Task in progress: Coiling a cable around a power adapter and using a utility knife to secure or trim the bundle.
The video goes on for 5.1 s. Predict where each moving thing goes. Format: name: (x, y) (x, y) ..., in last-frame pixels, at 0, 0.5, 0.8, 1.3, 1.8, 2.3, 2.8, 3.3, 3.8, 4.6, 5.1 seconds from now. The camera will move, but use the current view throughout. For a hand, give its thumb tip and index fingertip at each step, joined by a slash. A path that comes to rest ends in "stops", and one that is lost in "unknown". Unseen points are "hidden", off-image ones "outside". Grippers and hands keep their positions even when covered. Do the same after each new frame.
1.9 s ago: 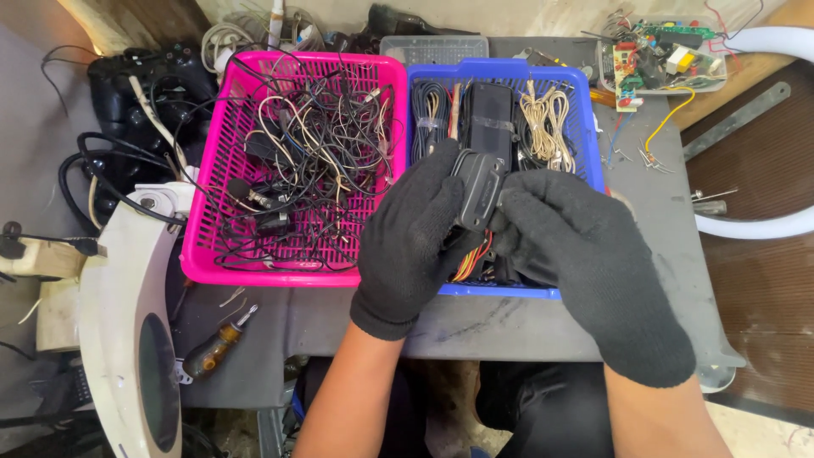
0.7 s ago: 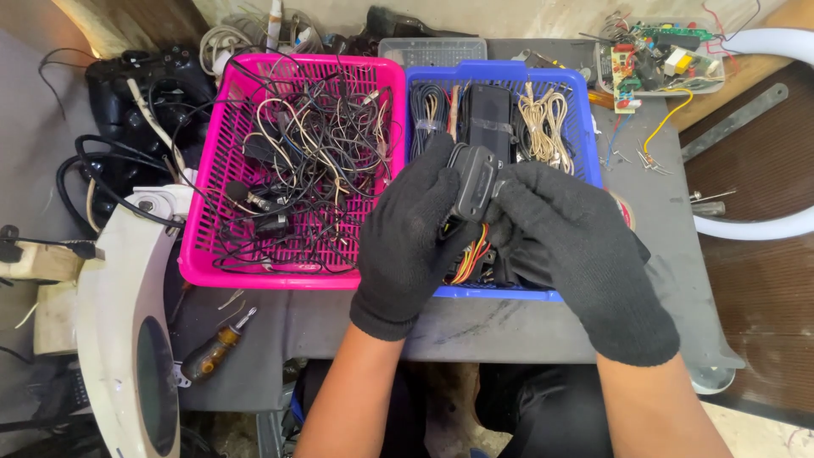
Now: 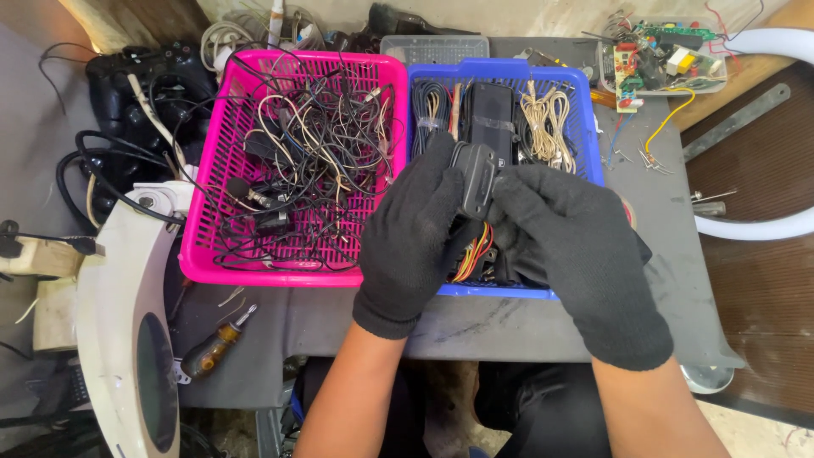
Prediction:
black power adapter with coiled cable: (474, 182) (474, 184) (474, 186) (468, 186) (438, 176) (428, 170) (430, 168) (428, 165) (440, 164) (431, 161) (419, 158)
roll of clear tape: hidden hidden (504, 215) (504, 222) (480, 208) (475, 218) (497, 227) (502, 229) (495, 223) (493, 231) (469, 217)
left hand: (479, 215)/(460, 167) (477, 214)/(464, 169) (477, 217)/(459, 171) (480, 221)/(474, 153) (458, 201)/(421, 146) (440, 196)/(409, 160) (446, 190)/(408, 162) (438, 185)/(410, 153) (451, 185)/(415, 131) (439, 182)/(414, 143) (430, 179)/(396, 140)
right hand: (502, 180)/(488, 198) (560, 149)/(483, 194) (544, 156)/(510, 172) (485, 171)/(468, 139) (470, 208)/(477, 190) (486, 213)/(488, 203) (483, 211)/(483, 221) (470, 204)/(464, 171) (476, 197)/(469, 189) (474, 205)/(465, 209) (497, 203)/(480, 187)

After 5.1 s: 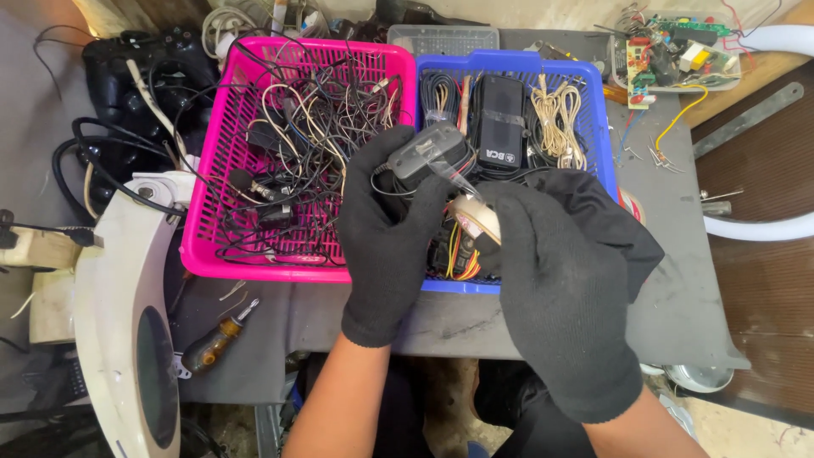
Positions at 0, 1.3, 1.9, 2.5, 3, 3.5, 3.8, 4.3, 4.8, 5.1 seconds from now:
black power adapter with coiled cable: (427, 155) (434, 166) (439, 164) (444, 166) (432, 159) (420, 152) (429, 157) (426, 157) (419, 152) (415, 149)
roll of clear tape: (480, 219) (488, 249) (475, 254) (484, 254) (471, 250) (489, 232) (511, 237) (474, 217) (500, 202) (474, 209)
left hand: (439, 178)/(404, 136) (438, 195)/(407, 148) (445, 195)/(414, 142) (448, 198)/(420, 140) (430, 187)/(405, 135) (423, 184)/(387, 133) (432, 189)/(396, 137) (428, 187)/(395, 137) (422, 181)/(386, 134) (420, 179)/(383, 133)
right hand: (510, 205)/(491, 188) (497, 175)/(495, 158) (505, 165)/(495, 153) (509, 165)/(496, 151) (471, 244)/(480, 234) (475, 236)/(529, 286) (474, 205)/(481, 233) (492, 212)/(461, 212) (479, 199)/(516, 228) (481, 248)/(475, 164)

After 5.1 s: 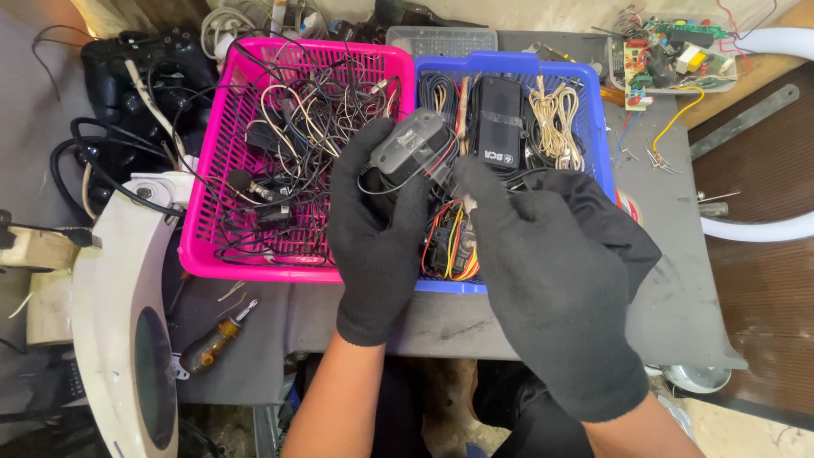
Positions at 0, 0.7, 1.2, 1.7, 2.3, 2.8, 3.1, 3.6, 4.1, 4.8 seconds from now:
black power adapter with coiled cable: (412, 146) (421, 148) (429, 149) (432, 151) (434, 152) (422, 149) (428, 150) (447, 161) (437, 155) (420, 148)
roll of clear tape: (471, 206) (484, 198) (500, 190) hidden hidden (484, 197) (502, 192) (532, 179) (537, 195) (511, 210)
left hand: (417, 176)/(380, 130) (426, 181)/(392, 134) (430, 187)/(400, 136) (437, 187)/(408, 135) (439, 185)/(409, 134) (427, 179)/(396, 132) (435, 183)/(403, 134) (449, 192)/(427, 140) (443, 187)/(415, 137) (424, 182)/(393, 132)
right hand: (477, 246)/(472, 162) (505, 237)/(445, 156) (513, 241)/(456, 162) (504, 233)/(457, 161) (505, 230)/(456, 164) (472, 235)/(444, 171) (485, 229)/(454, 162) (523, 216)/(464, 156) (523, 224)/(461, 159) (488, 240)/(441, 167)

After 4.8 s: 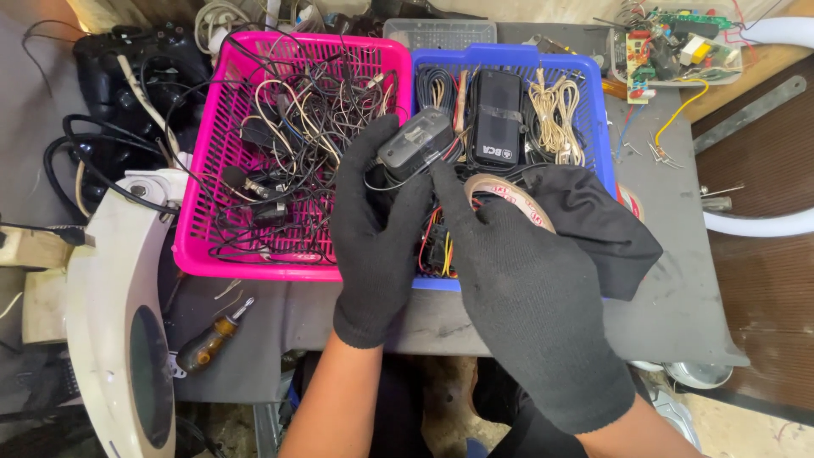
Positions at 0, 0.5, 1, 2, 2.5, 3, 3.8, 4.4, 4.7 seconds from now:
black power adapter with coiled cable: (416, 144) (392, 144) (398, 153) (413, 155) (388, 146) (366, 143) (347, 138) (357, 139) (357, 139)
roll of clear tape: (509, 206) (483, 202) (479, 216) (472, 231) (469, 238) (426, 227) (433, 215) (443, 216) (442, 216)
left hand: (420, 178)/(388, 127) (394, 155)/(370, 129) (407, 169)/(372, 135) (445, 179)/(390, 130) (414, 168)/(370, 126) (393, 158)/(345, 125) (367, 153)/(333, 127) (372, 158)/(368, 124) (372, 161)/(361, 119)
right hand: (486, 237)/(437, 163) (439, 236)/(427, 176) (445, 203)/(447, 196) (466, 193)/(458, 211) (468, 219)/(450, 181) (447, 259)/(455, 173) (441, 245)/(461, 288) (446, 241)/(485, 280) (445, 244)/(478, 282)

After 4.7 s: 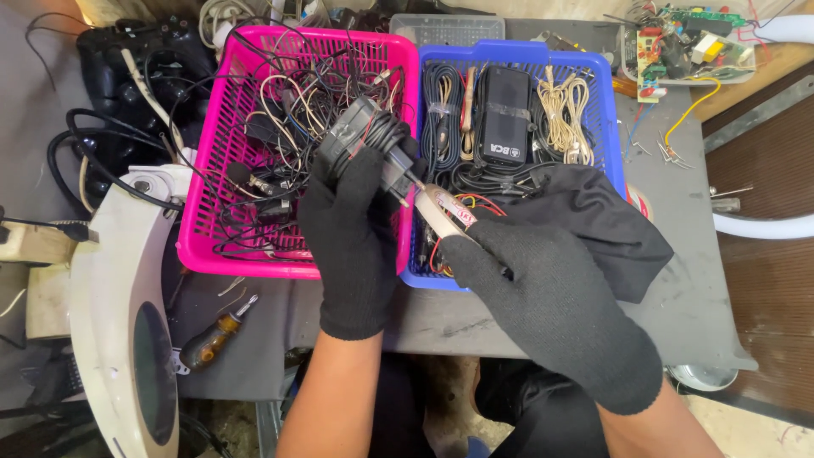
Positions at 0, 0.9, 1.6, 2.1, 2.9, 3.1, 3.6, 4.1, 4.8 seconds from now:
black power adapter with coiled cable: (362, 137) (369, 110) (374, 113) (375, 113) (372, 120) (377, 123) (412, 145) (431, 155) (433, 153)
roll of clear tape: (448, 216) (445, 184) (451, 182) (451, 182) (450, 188) (441, 182) (477, 228) (490, 231) (493, 231)
red utility knife: (630, 197) (630, 197) (630, 197) (641, 187) (624, 165) (543, 209) (535, 213) (556, 200) (577, 201)
left hand: (377, 159)/(367, 116) (409, 125)/(337, 89) (416, 130)/(346, 91) (412, 130)/(356, 89) (411, 139)/(355, 96) (412, 147)/(357, 94) (426, 183)/(400, 108) (461, 193)/(429, 121) (462, 186)/(428, 121)
right hand: (451, 245)/(484, 284) (467, 218)/(461, 185) (646, 263)/(636, 239) (726, 249)/(726, 203) (591, 202)/(564, 153) (512, 238)/(523, 180) (515, 236)/(518, 181) (512, 230)/(543, 165) (597, 231)/(556, 167)

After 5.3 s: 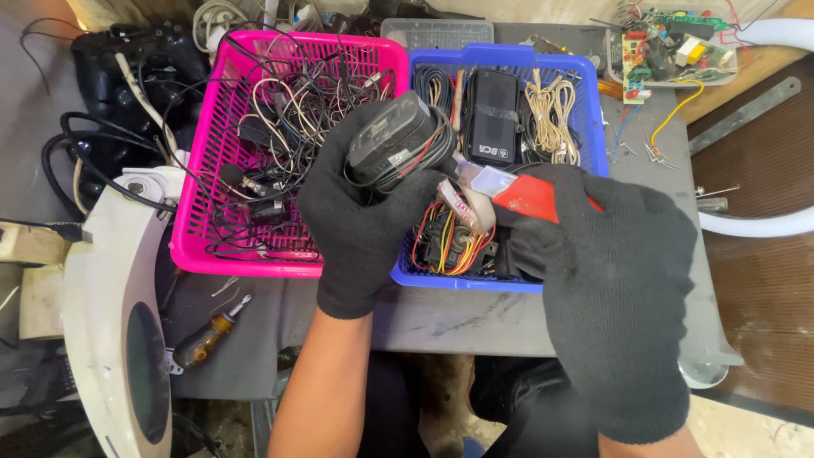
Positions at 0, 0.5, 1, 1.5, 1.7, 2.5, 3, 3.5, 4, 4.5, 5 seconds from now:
black power adapter with coiled cable: (397, 141) (377, 126) (376, 128) (374, 130) (376, 128) (386, 133) (394, 132) (402, 139) (408, 143) (411, 144) (415, 139)
roll of clear tape: (466, 206) (446, 206) (441, 205) (444, 199) (443, 201) (457, 222) (459, 227) (459, 234) stops
red utility knife: (515, 192) (519, 198) (505, 217) (489, 216) (487, 220) (517, 219) (502, 204) (489, 177) (484, 178) (492, 179) (517, 179)
left hand: (435, 170)/(383, 113) (401, 154)/(365, 101) (394, 148)/(367, 106) (395, 146)/(377, 114) (392, 150)/(370, 117) (404, 154)/(381, 114) (412, 154)/(387, 110) (420, 162)/(396, 121) (427, 167)/(400, 124) (425, 172)/(407, 128) (436, 163)/(407, 133)
right hand: (561, 222)/(529, 177) (486, 217)/(508, 213) (463, 230)/(478, 258) (452, 225)/(505, 256) (453, 229)/(485, 261) (496, 245)/(522, 189) (497, 214)/(497, 180) (486, 139)/(537, 158) (487, 129)/(540, 155) (539, 119)/(569, 169) (515, 161)/(574, 167)

